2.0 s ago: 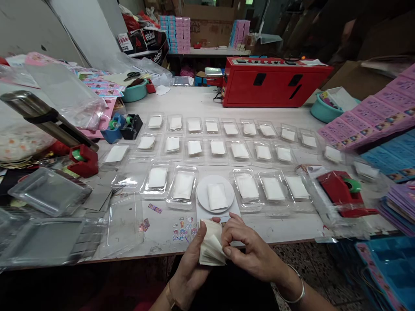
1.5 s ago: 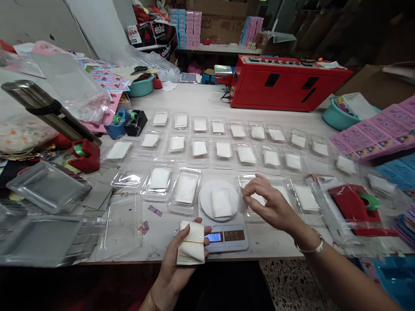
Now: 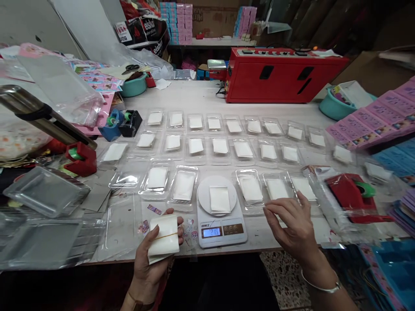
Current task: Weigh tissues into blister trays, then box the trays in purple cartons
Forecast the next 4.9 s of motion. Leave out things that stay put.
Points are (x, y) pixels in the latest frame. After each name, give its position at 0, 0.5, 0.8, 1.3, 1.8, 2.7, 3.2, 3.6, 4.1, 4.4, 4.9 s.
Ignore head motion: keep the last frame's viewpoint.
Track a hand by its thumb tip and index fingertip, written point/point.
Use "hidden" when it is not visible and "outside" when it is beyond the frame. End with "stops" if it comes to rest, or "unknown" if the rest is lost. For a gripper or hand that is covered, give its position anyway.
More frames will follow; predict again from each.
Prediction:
rubber-banded tissue bundle with cardboard backing: (163, 238) (167, 242) (170, 241) (184, 244) (215, 224) (100, 246) (115, 184) (116, 184) (206, 227) (237, 251) (226, 248)
small white tissue stack: (220, 199) (220, 199) (220, 199) (220, 199) (221, 198) (153, 172) (126, 172) (131, 171) stops
left hand: (162, 228)/(169, 214) (165, 231)/(173, 216) (170, 230)/(178, 217) (183, 233)/(194, 215) (218, 216)/(222, 201) (98, 242)/(117, 211) (114, 180)/(114, 175) (116, 176)/(115, 172) (201, 207)/(211, 203) (233, 224)/(241, 224) (217, 212)/(229, 222)
right hand: (266, 209)/(264, 213) (257, 212)/(254, 211) (243, 202)/(239, 202) (234, 193)/(232, 184) (218, 192)/(221, 190) (151, 168)/(161, 167) (129, 171)/(132, 166) (131, 152)/(134, 148) (212, 245)/(213, 242) (242, 253)/(249, 262) (240, 248)/(247, 255)

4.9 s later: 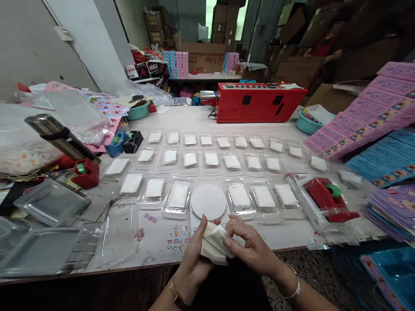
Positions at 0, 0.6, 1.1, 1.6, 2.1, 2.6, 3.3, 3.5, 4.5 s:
rubber-banded tissue bundle with cardboard backing: (214, 244) (188, 230) (188, 216) (173, 219) (157, 263) (198, 253) (204, 251) (208, 258) (207, 251)
small white tissue stack: (219, 237) (217, 190) (208, 200) stops
left hand: (207, 214)/(218, 222) (190, 215)/(194, 212) (189, 205)/(197, 198) (174, 211)/(183, 197) (158, 248)/(165, 234) (196, 232)/(203, 230) (203, 234)/(214, 230) (215, 258)/(217, 242) (213, 248)/(215, 233)
right hand: (224, 241)/(232, 248) (218, 191)/(222, 198) (213, 207)/(214, 213) (240, 201)/(240, 195) (273, 233)/(270, 233) (204, 272)/(206, 268) (213, 239)/(208, 232) (214, 233)/(208, 234) (218, 234)/(210, 236)

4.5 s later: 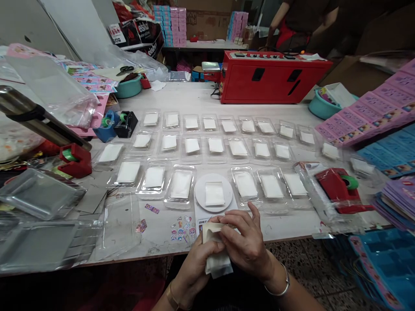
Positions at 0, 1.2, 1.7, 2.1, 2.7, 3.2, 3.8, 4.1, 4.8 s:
rubber-banded tissue bundle with cardboard backing: (216, 249) (205, 221) (142, 255) (150, 257) (168, 253) (218, 269) (218, 265) (216, 265) (205, 227)
thin translucent sheet: hidden hidden hidden hidden hidden hidden hidden (218, 232) (214, 192)
left hand: (223, 246)/(223, 228) (208, 216)/(211, 196) (137, 243)/(148, 224) (147, 245)/(157, 227) (168, 243)/(178, 230) (224, 276)/(227, 252) (227, 269)/(229, 245) (224, 258)/(230, 248) (209, 227)/(209, 199)
right hand: (228, 231)/(219, 235) (216, 180)/(214, 180) (267, 211)/(265, 213) (277, 216)/(276, 216) (249, 217)/(247, 219) (226, 248)/(216, 249) (231, 243)/(225, 249) (231, 214)/(231, 222) (214, 182)/(216, 186)

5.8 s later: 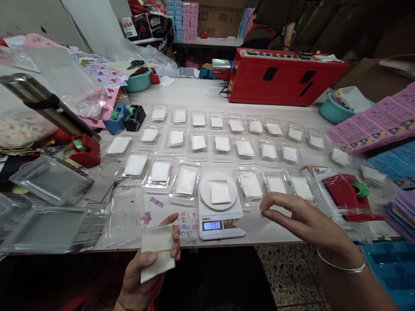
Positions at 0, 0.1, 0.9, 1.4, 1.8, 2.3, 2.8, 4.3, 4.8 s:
rubber-banded tissue bundle with cardboard backing: (157, 251) (161, 251) (222, 259) (177, 250) (182, 240) (192, 233) (193, 231) (169, 227) (182, 229)
thin translucent sheet: (250, 221) (252, 234) hidden hidden hidden hidden hidden hidden hidden
left hand: (154, 255)/(172, 217) (158, 253)/(175, 217) (231, 257)/(238, 254) (181, 242)/(190, 223) (186, 229)/(192, 212) (195, 224)/(198, 206) (198, 222)/(201, 205) (174, 217)/(174, 201) (186, 218)/(188, 202)
right hand: (265, 211)/(265, 217) (264, 220)/(264, 226) (228, 236)/(227, 243) (225, 201)/(225, 201) (226, 198)/(225, 203) (225, 198)/(224, 203) (226, 198)/(225, 203) (237, 198)/(235, 201) (223, 193)/(222, 193)

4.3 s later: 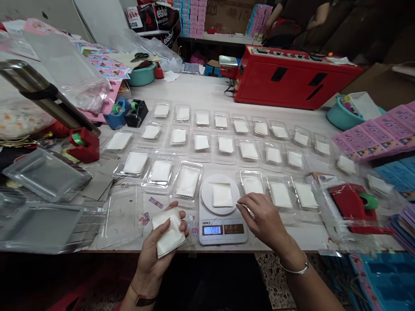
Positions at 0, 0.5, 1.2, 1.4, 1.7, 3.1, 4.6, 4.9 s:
rubber-banded tissue bundle with cardboard backing: (168, 232) (182, 234) (220, 223) (222, 224) (214, 242) (105, 262) (221, 239) (212, 236)
small white tissue stack: (222, 194) (222, 194) (222, 197) (222, 195) (222, 193) (121, 212) stops
small white tissue stack: hidden hidden hidden hidden hidden hidden (224, 227) (218, 200)
left hand: (174, 221)/(174, 203) (187, 222)/(188, 204) (226, 217)/(226, 198) (228, 219)/(226, 199) (219, 242)/(226, 211) (106, 255)/(120, 219) (217, 224)/(228, 221) (210, 220)/(225, 222)
right hand: (240, 203)/(238, 207) (226, 197)/(224, 196) (221, 190)/(223, 188) (223, 190)/(224, 189) (222, 187)/(222, 186) (136, 183)/(133, 184) (227, 213)/(230, 217) (222, 191)/(225, 192)

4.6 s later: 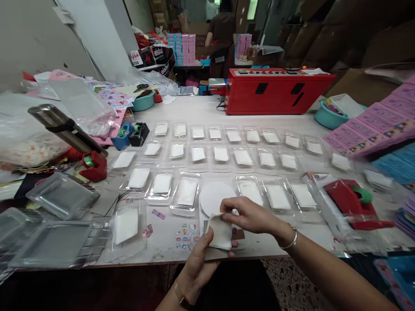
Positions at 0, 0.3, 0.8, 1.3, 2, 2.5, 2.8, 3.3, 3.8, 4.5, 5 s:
rubber-banded tissue bundle with cardboard backing: (219, 242) (212, 241) (215, 224) (210, 262) outside (236, 295) (174, 246) (166, 239) (185, 245) (232, 229) (232, 229)
small white tissue stack: (220, 230) (216, 205) (218, 200) stops
left hand: (213, 227)/(226, 225) (208, 226)/(224, 227) (215, 219)/(220, 203) (207, 275)/(234, 250) (236, 304)/outside (238, 303)/(244, 291) (170, 247)/(179, 238) (164, 244)/(167, 230) (184, 246)/(189, 232) (228, 232)/(217, 206) (228, 231)/(219, 206)
right hand: (224, 216)/(226, 221) (219, 197)/(222, 198) (221, 191)/(220, 192) (243, 183)/(244, 188) (235, 288)/(238, 303) (241, 269)/(246, 286) (237, 241)/(234, 238) (223, 202)/(223, 204) (222, 191)/(219, 188) (220, 191)/(220, 192) (222, 189)/(221, 194)

